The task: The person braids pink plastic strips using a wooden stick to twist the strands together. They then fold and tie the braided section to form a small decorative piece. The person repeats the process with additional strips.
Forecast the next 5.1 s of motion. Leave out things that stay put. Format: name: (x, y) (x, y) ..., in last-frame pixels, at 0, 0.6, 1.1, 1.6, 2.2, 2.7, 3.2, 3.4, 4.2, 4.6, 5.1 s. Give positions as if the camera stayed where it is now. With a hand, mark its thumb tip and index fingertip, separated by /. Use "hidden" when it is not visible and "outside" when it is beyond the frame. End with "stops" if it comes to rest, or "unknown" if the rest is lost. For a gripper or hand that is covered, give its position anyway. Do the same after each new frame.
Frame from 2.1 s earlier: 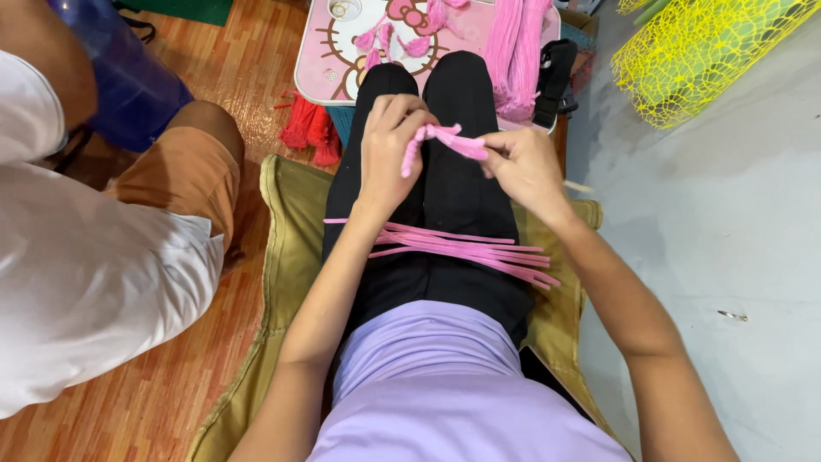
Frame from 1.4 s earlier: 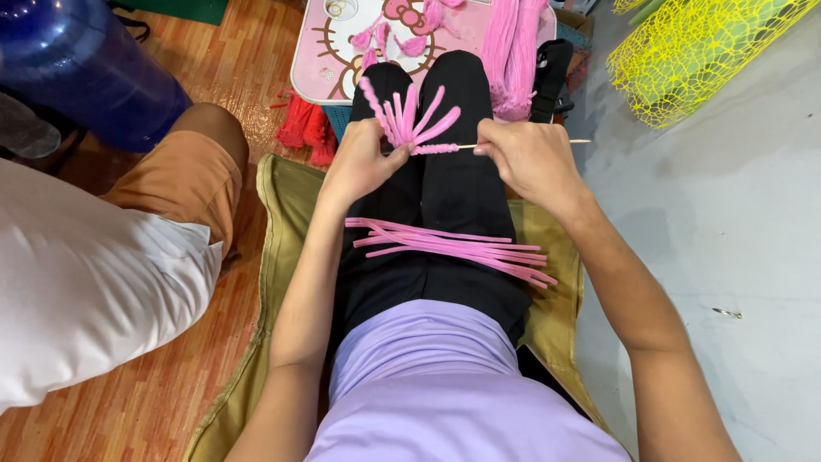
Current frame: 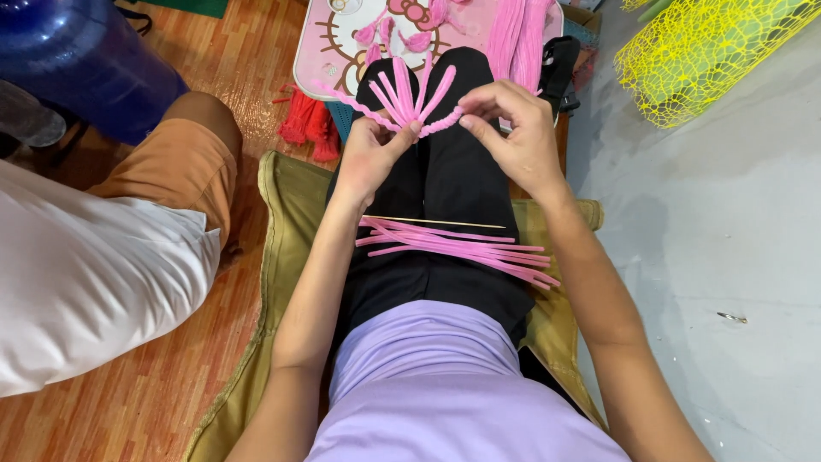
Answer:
pink pipe cleaner petal with wavy strands: (404, 109) (380, 90) (388, 104) (368, 90) (369, 93) (406, 107) (369, 91) (409, 118) (461, 140) (482, 144) (488, 157)
left hand: (420, 121)/(422, 126) (389, 102)/(401, 114) (372, 109)/(377, 127) (370, 99)/(379, 123) (373, 104)/(383, 128) (411, 120)/(420, 146) (371, 103)/(389, 120) (410, 131)/(413, 150) (458, 164)/(458, 176) (463, 146)/(462, 160) (466, 161)/(461, 174)
right hand: (458, 115)/(462, 108) (430, 122)/(439, 133) (465, 108)/(461, 125) (464, 124)/(474, 103) (464, 114)/(473, 122) (507, 71)/(508, 80) (465, 92)/(437, 61) (430, 122)/(404, 101) (467, 124)/(421, 151) (487, 130)/(422, 73) (484, 144)/(434, 104)

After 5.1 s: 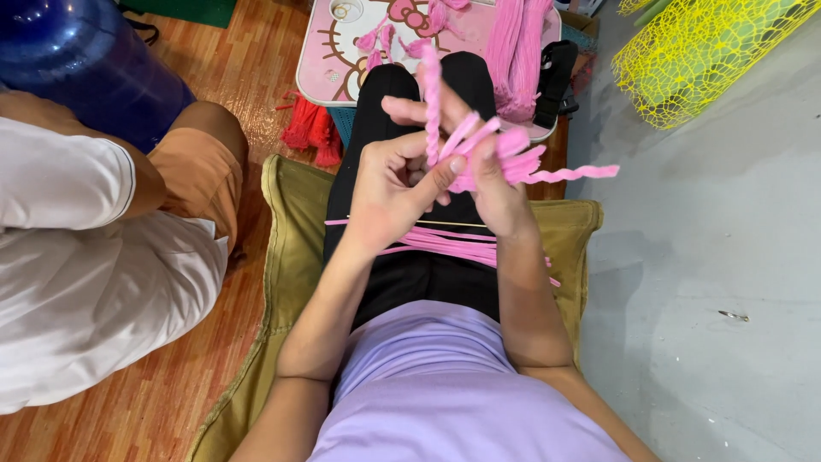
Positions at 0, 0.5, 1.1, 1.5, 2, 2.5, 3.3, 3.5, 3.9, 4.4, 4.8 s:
pink pipe cleaner petal with wavy strands: (485, 154) (495, 171) (505, 167) (497, 160) (504, 163) (496, 171) (475, 163) (478, 164) (473, 167) (492, 161) (499, 162)
left hand: (463, 158)/(459, 172) (465, 177)/(456, 198) (462, 167)/(464, 181) (469, 156)/(467, 160) (472, 163)/(470, 160) (473, 163)/(484, 158) (457, 152)/(454, 151) (458, 151)/(452, 157) (459, 157)/(456, 160) (462, 167)/(466, 130) (484, 176)/(464, 155)
right hand: (480, 142)/(432, 104) (457, 152)/(397, 151) (485, 151)/(407, 96) (506, 136)/(424, 72) (515, 132)/(456, 55) (511, 145)/(463, 61) (479, 147)/(474, 38) (488, 142)/(478, 35) (495, 144)/(443, 53) (528, 120)/(465, 45) (527, 115)/(464, 47)

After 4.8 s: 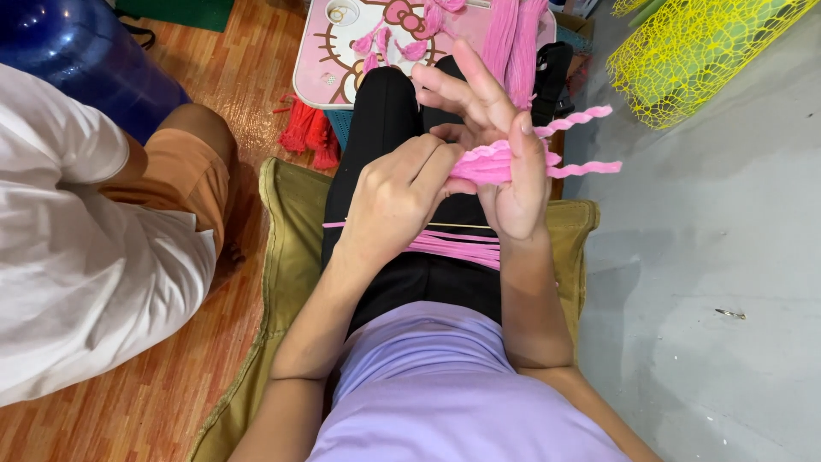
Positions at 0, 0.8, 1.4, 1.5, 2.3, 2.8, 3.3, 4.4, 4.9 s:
pink pipe cleaner petal with wavy strands: (494, 163) (504, 167) (502, 154) (496, 148) (472, 129) (483, 139) (488, 167) (483, 169) (499, 185)
left hand: (480, 177)/(460, 156) (451, 160)/(458, 182) (458, 153)/(464, 154) (454, 151)/(461, 152) (442, 138)/(432, 158) (455, 156)/(459, 149) (463, 176)/(462, 191) (468, 166)/(468, 191) (473, 193)/(468, 213)
right hand: (521, 116)/(458, 49) (535, 121)/(479, 44) (468, 158)/(467, 48) (470, 147)/(451, 51) (473, 138)/(415, 88) (497, 136)/(425, 75) (490, 172)/(439, 84) (480, 170)/(446, 127) (479, 176)/(408, 108)

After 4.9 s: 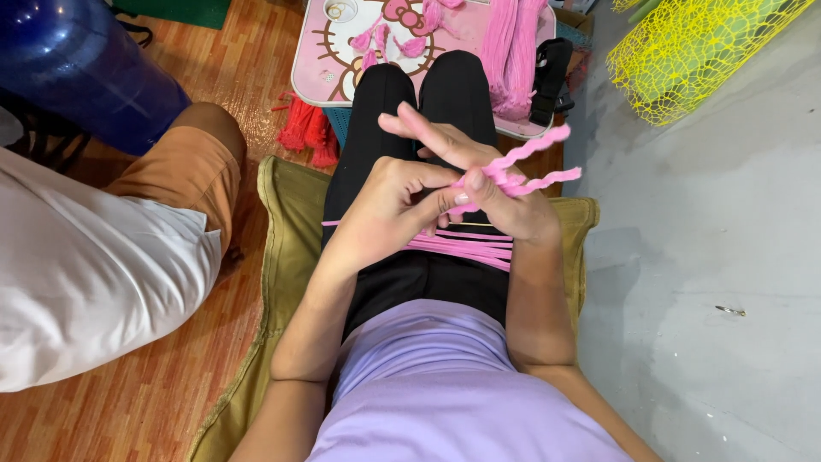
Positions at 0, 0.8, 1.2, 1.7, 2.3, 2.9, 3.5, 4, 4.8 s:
pink pipe cleaner petal with wavy strands: (498, 182) (455, 167) (462, 176) (456, 175) (454, 167) (448, 163) (441, 158) (405, 139) (409, 138)
left hand: (471, 191)/(467, 211) (472, 156)/(471, 152) (462, 150)/(463, 151) (470, 164)/(471, 158) (472, 162)/(482, 157) (468, 163)/(478, 150) (457, 152)/(464, 145) (434, 122)/(426, 125) (440, 126)/(428, 126)
right hand: (477, 174)/(406, 105) (487, 138)/(439, 57) (502, 145)/(475, 45) (502, 152)/(482, 46) (515, 162)/(493, 40) (507, 160)/(479, 66) (496, 174)/(469, 52) (452, 125)/(447, 111) (473, 107)/(456, 113)

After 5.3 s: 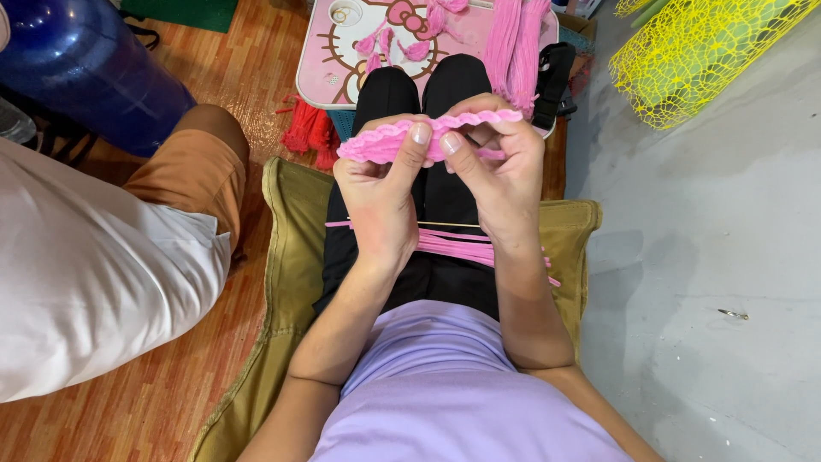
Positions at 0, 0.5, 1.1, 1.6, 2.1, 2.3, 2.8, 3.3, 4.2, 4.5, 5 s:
pink pipe cleaner petal with wavy strands: (404, 141) (406, 142) (417, 145) (420, 140) (437, 152) (456, 153) (466, 160) (479, 150) (465, 138) (449, 135) (411, 118)
left hand: (433, 124)/(425, 127) (430, 124)/(429, 127) (439, 130)/(441, 143) (416, 126)/(428, 134) (447, 141)/(449, 140) (433, 139)/(463, 131) (430, 144)/(434, 173) (431, 133)/(431, 159) (457, 123)/(458, 107) (449, 116)/(450, 109) (427, 107)/(430, 103)
right hand: (446, 130)/(447, 122) (448, 129)/(444, 132) (462, 123)/(455, 127) (484, 160)/(473, 91) (471, 167)/(437, 65) (492, 135)/(442, 70) (503, 143)/(467, 67) (521, 133)/(486, 54) (508, 113)/(462, 56) (488, 111)/(445, 51) (446, 112)/(449, 102)

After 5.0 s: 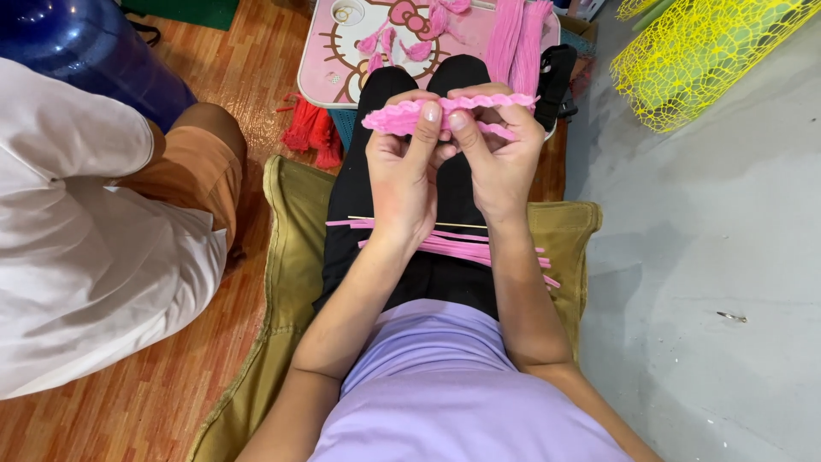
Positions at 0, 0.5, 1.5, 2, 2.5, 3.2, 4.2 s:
pink pipe cleaner petal with wavy strands: (416, 117) (410, 113) (385, 115) (413, 126) (405, 117) (392, 107) (392, 105)
left hand: (431, 107)/(434, 102) (433, 103)/(426, 101) (409, 98)/(409, 100) (440, 118)/(442, 119) (436, 110)/(439, 112) (416, 88)/(414, 102) (414, 92)/(411, 106)
right hand: (451, 112)/(453, 102) (445, 115)/(458, 101) (445, 124)/(455, 125) (538, 71)/(501, 97) (471, 99)/(479, 105) (412, 124)/(411, 131) (424, 103)/(422, 110)

